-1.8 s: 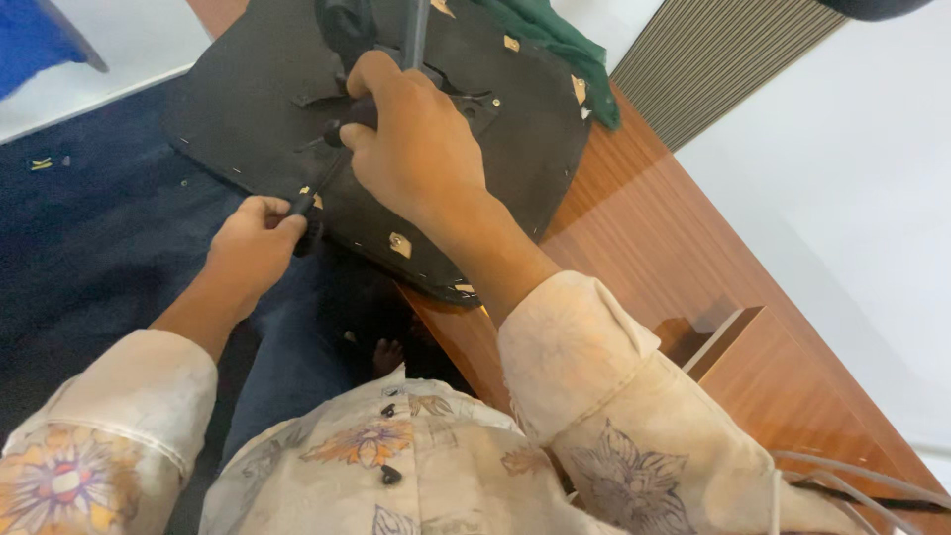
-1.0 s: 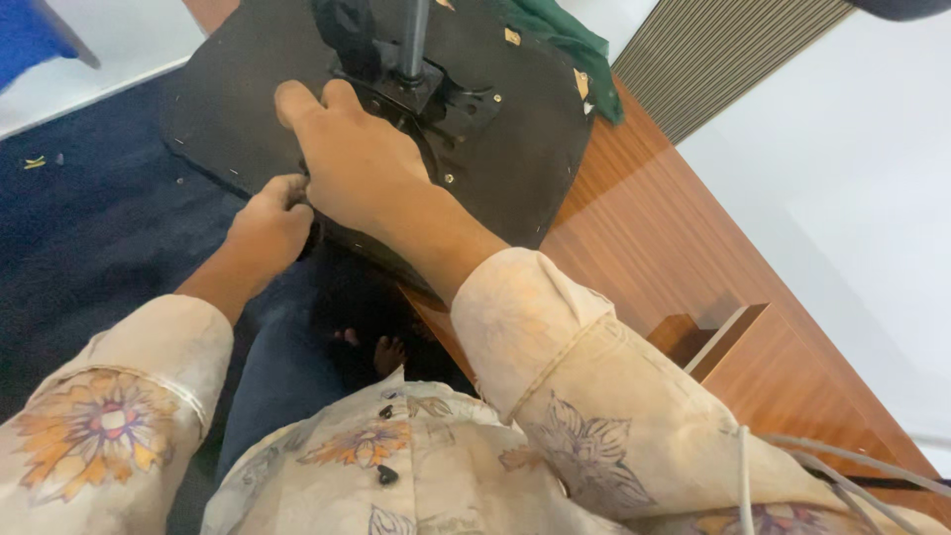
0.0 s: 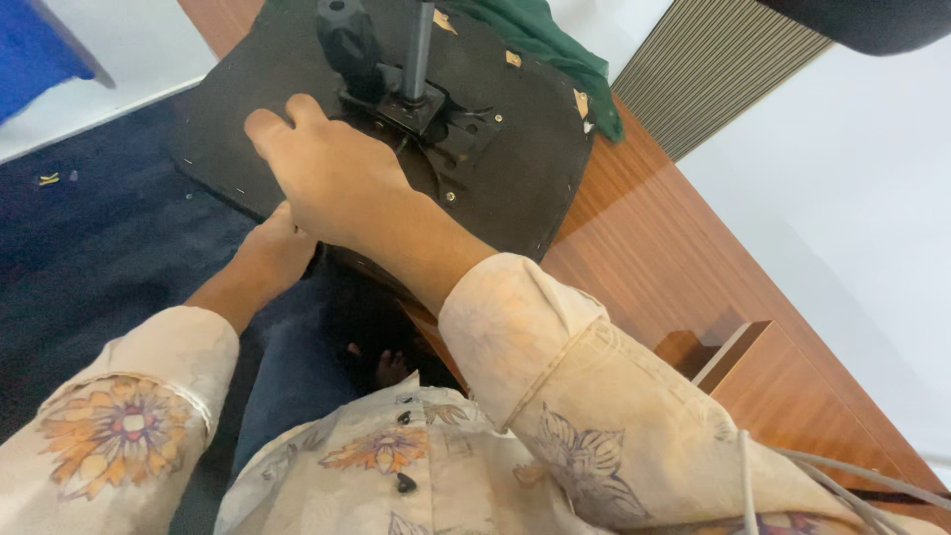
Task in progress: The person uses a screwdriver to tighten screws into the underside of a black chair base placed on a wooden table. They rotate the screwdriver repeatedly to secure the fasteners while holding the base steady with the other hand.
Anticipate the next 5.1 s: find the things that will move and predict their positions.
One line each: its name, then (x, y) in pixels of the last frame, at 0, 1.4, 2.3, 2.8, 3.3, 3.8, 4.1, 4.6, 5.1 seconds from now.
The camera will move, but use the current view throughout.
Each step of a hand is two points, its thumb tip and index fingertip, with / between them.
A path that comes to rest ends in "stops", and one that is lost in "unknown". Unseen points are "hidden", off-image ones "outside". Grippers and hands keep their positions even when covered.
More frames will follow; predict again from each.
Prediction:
left hand: (315, 211)/(308, 203) (310, 210)/(310, 203) (342, 232)/(341, 218) (385, 235)/(381, 218) (390, 235)/(385, 219) (396, 242)/(385, 217) (394, 248)/(398, 228) (402, 237)/(397, 217) (401, 244)/(397, 231)
right hand: (302, 195)/(267, 135) (291, 206)/(292, 159) (320, 228)/(324, 181) (367, 221)/(366, 197) (382, 223)/(380, 182) (378, 217)/(385, 184) (376, 230)/(367, 184) (388, 228)/(386, 189) (387, 226)/(383, 188)

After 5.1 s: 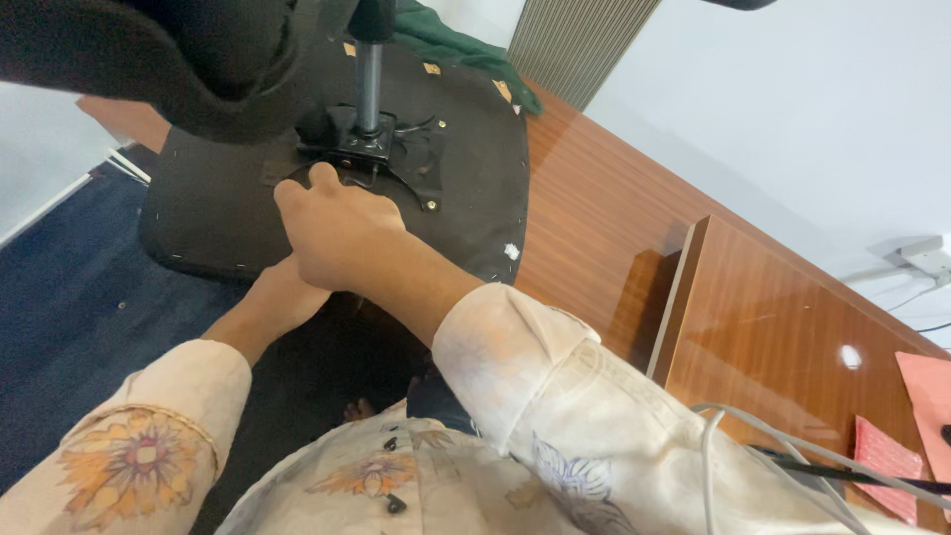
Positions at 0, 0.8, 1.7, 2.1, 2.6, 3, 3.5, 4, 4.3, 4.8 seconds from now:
black-handled screwdriver: hidden (323, 258) (283, 263) (262, 259) hidden hidden hidden hidden hidden hidden
left hand: (342, 263)/(337, 250) (336, 271)/(318, 264) (309, 266)/(291, 246) (290, 252)/(274, 245) (277, 255)/(273, 239) (283, 257)/(268, 253) (289, 253)/(294, 237) (285, 255)/(288, 243) (280, 248)/(279, 239) (286, 254)/(274, 248)
right hand: (315, 250)/(302, 214) (337, 249)/(324, 200) (283, 253)/(287, 220) (271, 260)/(252, 204) (251, 264)/(218, 210) (258, 253)/(248, 197) (248, 252)/(244, 214) (227, 252)/(229, 219) (245, 259)/(217, 206) (255, 256)/(237, 195)

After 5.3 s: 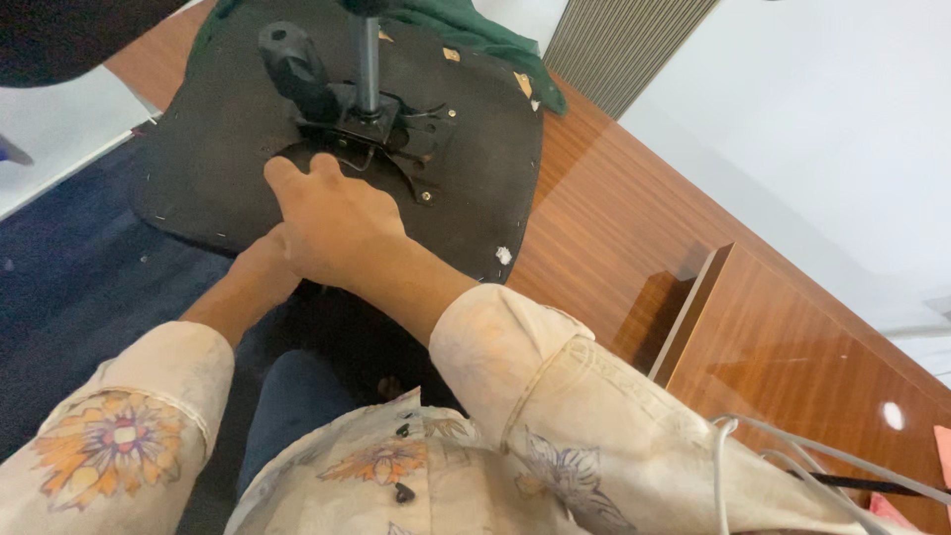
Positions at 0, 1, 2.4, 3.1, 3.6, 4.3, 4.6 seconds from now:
left hand: (317, 237)/(317, 223) (322, 237)/(311, 230) (308, 243)/(300, 237) (325, 231)/(300, 214) (319, 229)/(312, 209) (325, 227)/(303, 211) (322, 227)/(315, 204)
right hand: (292, 235)/(287, 187) (278, 227)/(301, 202) (285, 239)/(282, 193) (277, 215)/(308, 190) (304, 230)/(314, 202) (298, 232)/(298, 204) (303, 242)/(288, 204)

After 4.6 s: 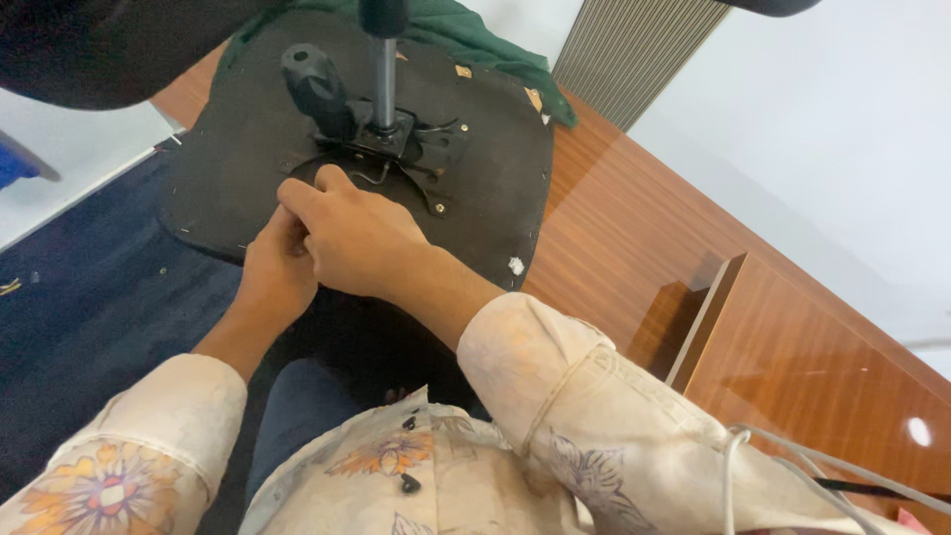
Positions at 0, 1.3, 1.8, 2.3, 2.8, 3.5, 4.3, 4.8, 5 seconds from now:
black-handled screwdriver: (305, 244) hidden (303, 249) hidden hidden hidden (292, 239) (286, 238) (280, 245)
left hand: (326, 232)/(319, 209) (325, 238)/(312, 218) (323, 239)/(317, 218) (318, 245)/(318, 234) (319, 238)/(304, 217) (306, 241)/(300, 236) (322, 234)/(309, 220) (319, 234)/(311, 221) (307, 231)/(290, 214)
right hand: (307, 246)/(292, 209) (301, 239)/(289, 208) (308, 253)/(296, 211) (300, 245)/(296, 211) (288, 227)/(303, 213) (297, 254)/(290, 219) (301, 250)/(294, 216) (290, 247)/(281, 214) (278, 228)/(299, 207)

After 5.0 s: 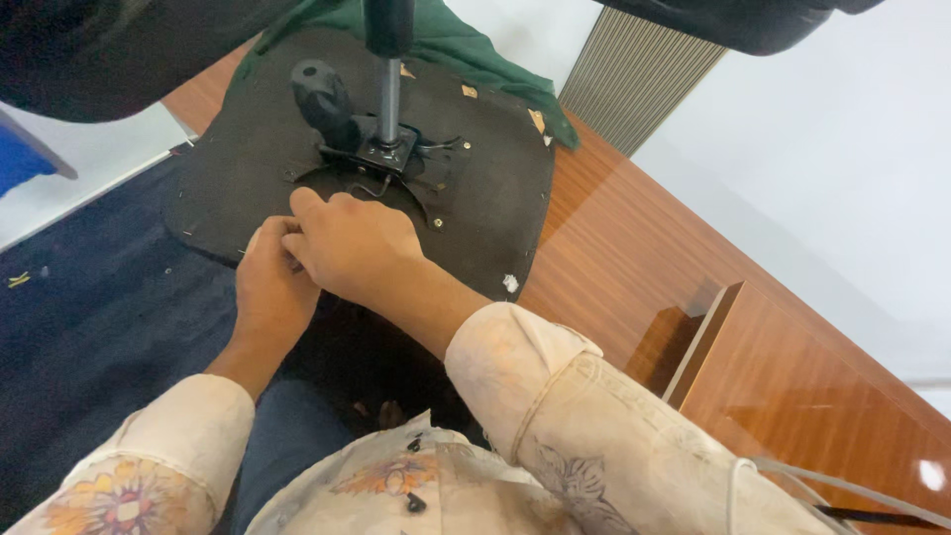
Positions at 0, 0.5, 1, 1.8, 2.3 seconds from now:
left hand: (320, 246)/(303, 230) (326, 251)/(320, 230) (331, 254)/(327, 241) stops
right hand: (293, 243)/(314, 223) (300, 242)/(309, 222) (308, 243)/(317, 225) (314, 259)/(296, 224) (319, 274)/(302, 228)

